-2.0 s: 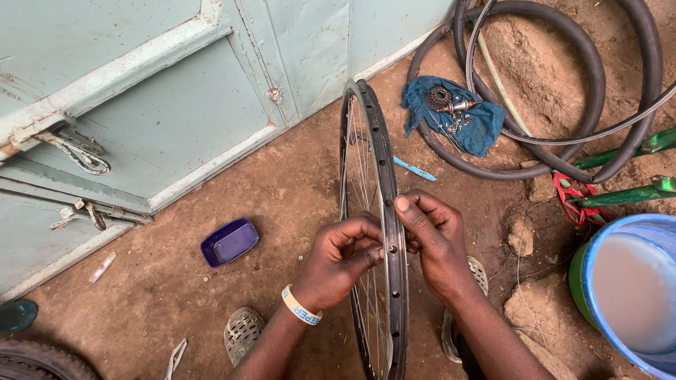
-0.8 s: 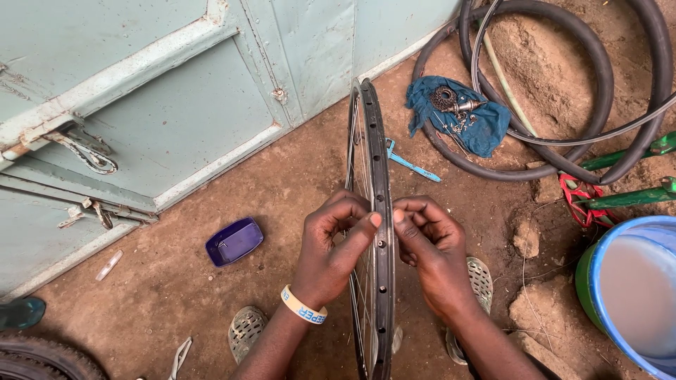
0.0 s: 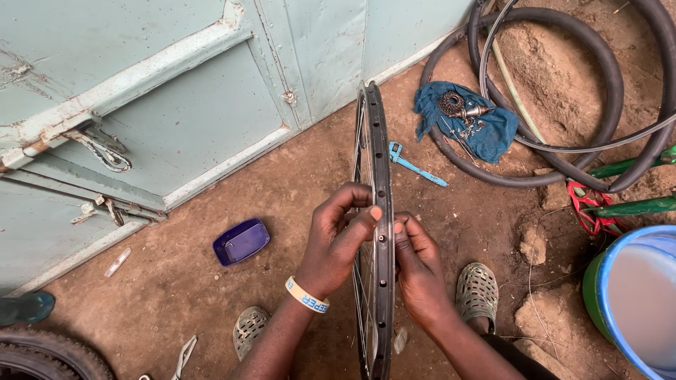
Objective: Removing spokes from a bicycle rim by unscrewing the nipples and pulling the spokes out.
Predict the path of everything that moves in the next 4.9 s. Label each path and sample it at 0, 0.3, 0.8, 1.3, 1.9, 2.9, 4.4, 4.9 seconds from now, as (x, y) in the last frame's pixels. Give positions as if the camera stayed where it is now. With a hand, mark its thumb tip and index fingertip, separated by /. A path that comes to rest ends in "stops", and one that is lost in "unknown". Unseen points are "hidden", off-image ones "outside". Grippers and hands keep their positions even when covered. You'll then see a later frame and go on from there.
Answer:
black spoked bicycle wheel: (376, 232) (381, 235) (376, 236) (377, 238) (379, 236) (381, 240) (400, 233) (400, 234)
round metal spoke key: hidden (421, 241) (404, 272) (394, 283) (394, 282) (404, 287) hidden hidden
left hand: (376, 217)/(380, 209) (382, 225)/(383, 217) (377, 220)/(383, 213) (383, 227)/(384, 219) (384, 230)/(386, 222) (389, 227)/(387, 220) (406, 254)/(409, 248) (409, 263)/(396, 254)
right hand: (396, 228)/(379, 238) (398, 230)/(407, 215) (394, 250)/(379, 235) (381, 256)/(366, 236) (379, 255)/(367, 250) (385, 263)/(371, 233) (428, 221)/(420, 195) (423, 220)/(412, 198)

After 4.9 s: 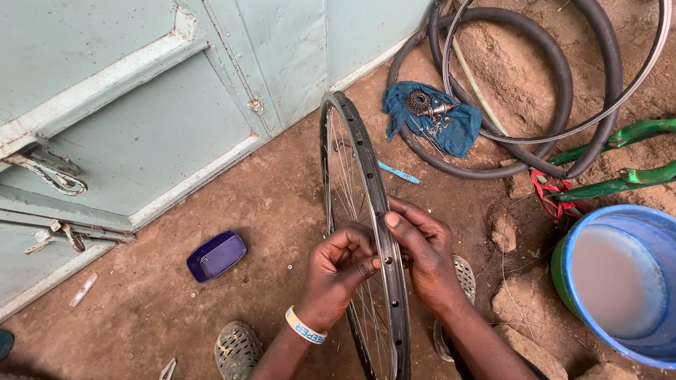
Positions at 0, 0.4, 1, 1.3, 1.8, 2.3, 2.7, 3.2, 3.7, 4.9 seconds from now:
black spoked bicycle wheel: (372, 237) (371, 240) (365, 245) (352, 246) (369, 247) (370, 250) (374, 250) (375, 254) (377, 260) (365, 246)
left hand: (382, 266)/(369, 258) (371, 247)/(371, 222) (358, 247)/(356, 249) (339, 233)/(345, 201) (375, 254)/(378, 242) (381, 277)/(384, 259) (384, 275)/(387, 276) (391, 280)/(388, 269) (389, 279)/(399, 270) (376, 257)/(385, 261)
right hand: (393, 222)/(382, 200) (393, 230)/(381, 208) (390, 249)/(380, 238) (370, 281)/(374, 284) (396, 224)/(379, 212) (394, 239)/(382, 225) (398, 231)/(386, 215) (390, 231)/(386, 219) (382, 233)/(361, 235) (380, 213)/(371, 218)

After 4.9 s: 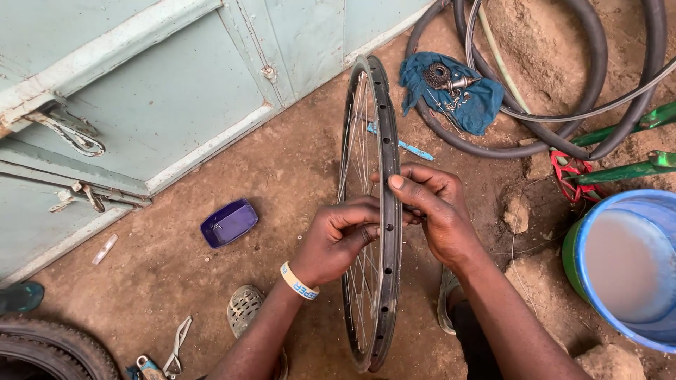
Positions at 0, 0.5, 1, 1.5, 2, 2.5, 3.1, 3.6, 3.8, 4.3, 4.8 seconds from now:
left hand: (386, 226)/(395, 231) (387, 231)/(390, 227) (393, 231)/(386, 226) (392, 232)/(385, 232) (390, 230)/(383, 226) (390, 231)/(383, 229) (395, 234)/(385, 229) (394, 238)/(386, 229) (382, 241)/(388, 236) (381, 244)/(375, 239) (378, 245)/(375, 239)
right hand: (394, 181)/(384, 187) (396, 185)/(385, 190) (390, 188)/(380, 192) (393, 190)/(387, 195) (393, 189)/(387, 194) (392, 192)/(386, 195) (395, 192)/(386, 194) (392, 192)/(386, 195) (396, 192)/(380, 191) (392, 196)/(377, 195) (392, 195)/(378, 193)

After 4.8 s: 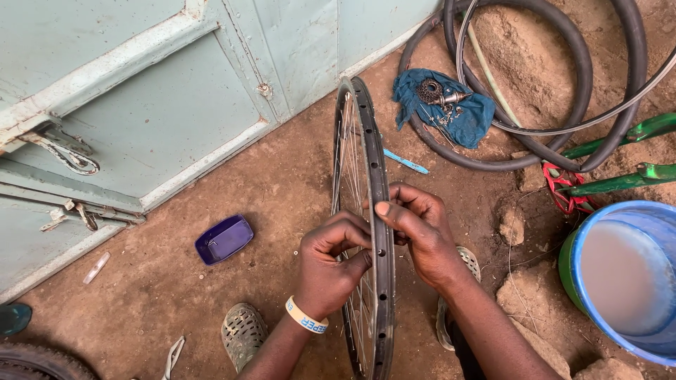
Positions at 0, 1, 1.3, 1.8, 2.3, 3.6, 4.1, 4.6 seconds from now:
left hand: (372, 260)/(369, 254) (380, 257)/(384, 247) (376, 260)/(378, 247) (378, 263)/(382, 253) (374, 261)/(382, 249) (367, 256)/(383, 248) (343, 212)/(345, 194) (384, 243)/(389, 240)
right hand: (384, 211)/(371, 209) (392, 208)/(378, 206) (387, 212)/(373, 209) (388, 212)/(374, 209) (390, 214)/(376, 210) (386, 216)/(370, 215) (375, 250)/(369, 250) (400, 200)/(382, 198)

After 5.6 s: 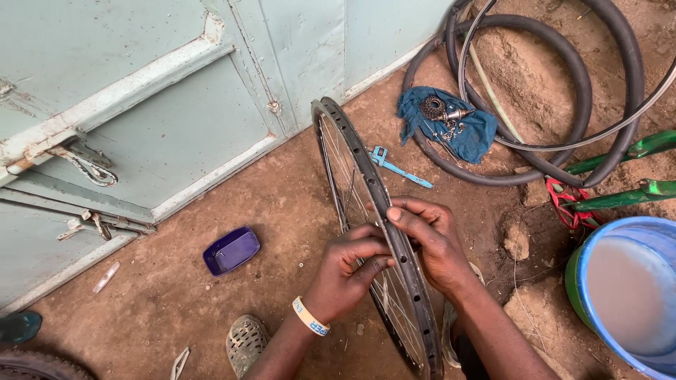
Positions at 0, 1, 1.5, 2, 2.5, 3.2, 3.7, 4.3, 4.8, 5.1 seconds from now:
left hand: (392, 265)/(399, 259) (392, 267)/(400, 265) (393, 270)/(402, 260) (397, 270)/(402, 263) (389, 268)/(395, 264) (388, 267)/(382, 266) (387, 267)/(379, 265) (392, 267)/(386, 260) (392, 266)/(385, 259) (392, 265)/(395, 262)

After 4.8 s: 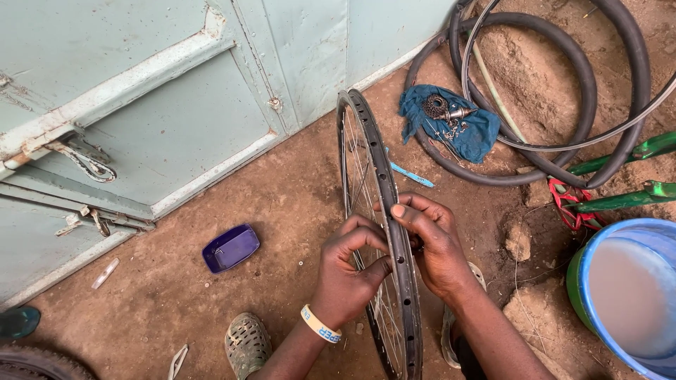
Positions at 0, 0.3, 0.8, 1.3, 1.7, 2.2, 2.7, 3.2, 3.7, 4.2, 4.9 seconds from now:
left hand: (393, 265)/(386, 259) (393, 265)/(396, 262) (401, 262)/(408, 256) (396, 268)/(393, 258) (398, 269)/(393, 264) (398, 267)/(403, 256) (399, 270)/(398, 256) (399, 269)/(391, 263) (396, 268)/(401, 262) (393, 269)/(402, 257) (384, 276)/(393, 266)

